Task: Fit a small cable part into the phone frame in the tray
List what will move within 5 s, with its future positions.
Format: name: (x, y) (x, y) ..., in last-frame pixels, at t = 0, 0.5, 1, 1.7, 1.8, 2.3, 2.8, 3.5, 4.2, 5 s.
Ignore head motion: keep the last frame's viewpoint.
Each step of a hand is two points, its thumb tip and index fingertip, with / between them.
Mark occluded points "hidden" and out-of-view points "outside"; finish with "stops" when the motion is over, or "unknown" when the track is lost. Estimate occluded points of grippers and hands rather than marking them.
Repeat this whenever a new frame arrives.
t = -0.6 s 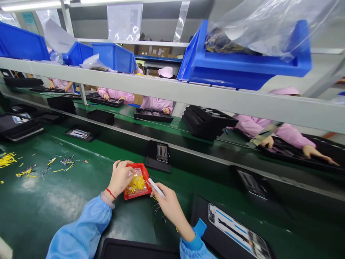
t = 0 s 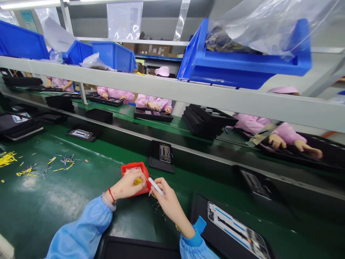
silver tweezers: (156, 187) (150, 193) (160, 188) (156, 192) (157, 191) (155, 195) (154, 235) (180, 258) outside outside
small flex cable part: hidden hidden hidden hidden hidden (148, 195) (145, 239) outside stops
left hand: (143, 183)/(145, 186) (141, 181)/(142, 183) (147, 191)/(149, 192) (138, 177)/(138, 181) (134, 174)/(134, 179) (145, 198)/(149, 192) (141, 239)/(141, 244) outside outside outside
right hand: (152, 187)/(153, 189) (150, 202)/(150, 201) (152, 193)/(151, 194) (155, 196)/(149, 195) (155, 195)/(150, 194) (151, 202)/(156, 198) (148, 248)/(157, 237) (181, 242)/(173, 258) outside outside

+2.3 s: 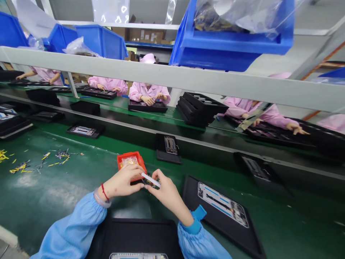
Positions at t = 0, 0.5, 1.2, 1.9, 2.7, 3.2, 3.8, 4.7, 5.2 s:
silver tweezers: (151, 180) (151, 213) (173, 229) (173, 240) (173, 256) (173, 256) (174, 240) (172, 252) (170, 252)
small flex cable part: (144, 181) (142, 218) (145, 242) (146, 242) (146, 244) (147, 247) (145, 243) stops
left hand: (142, 183)/(145, 178) (139, 217)/(139, 221) (142, 258)/outside (143, 253)/outside (143, 256)/outside outside outside (138, 255)/outside (134, 257)/outside
right hand: (147, 186)/(152, 182) (145, 224)/(153, 214) (174, 216)/(167, 230) (162, 246)/(161, 245) (161, 256)/outside (159, 256)/(156, 258) (162, 243)/(166, 240) (159, 251)/(164, 254) (156, 252)/(160, 254)

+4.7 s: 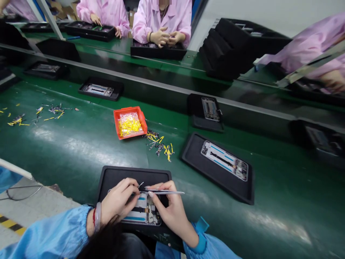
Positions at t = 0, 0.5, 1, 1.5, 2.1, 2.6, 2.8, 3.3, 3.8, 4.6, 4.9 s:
silver tweezers: (164, 192) (163, 191) (160, 194) (161, 192) (165, 192) (164, 194) (164, 197) (171, 195) (164, 198) (156, 195) (153, 203)
small flex cable part: (141, 185) (140, 185) (138, 191) (138, 192) (140, 191) (140, 191) (140, 191) (142, 190) (141, 191) stops
left hand: (134, 191)/(138, 195) (131, 192)/(137, 196) (131, 190)/(134, 196) (131, 194)/(136, 197) (128, 197)/(136, 195) (127, 194)/(137, 195) (127, 194)/(137, 195) (128, 191)/(137, 193) (128, 190)/(137, 193) (129, 191)/(138, 193) (131, 191)/(137, 194)
right hand: (152, 191)/(157, 193) (150, 191)/(154, 192) (147, 193)/(143, 193) (147, 192)/(143, 191) (149, 190)/(147, 192) (149, 193)/(148, 195) (148, 195)/(146, 197) (154, 192)/(156, 194) (151, 196)/(150, 198) (147, 194)/(145, 191) (150, 198)/(140, 198)

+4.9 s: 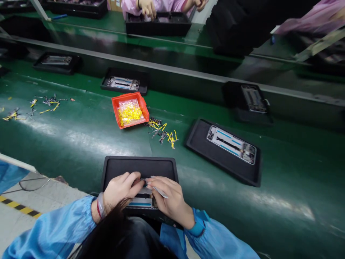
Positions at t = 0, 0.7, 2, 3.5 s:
silver tweezers: (158, 191) (163, 185) (228, 190) (188, 192)
right hand: (155, 186)/(145, 186) (154, 182)/(150, 183) (212, 182)/(204, 177) (177, 193)/(181, 192)

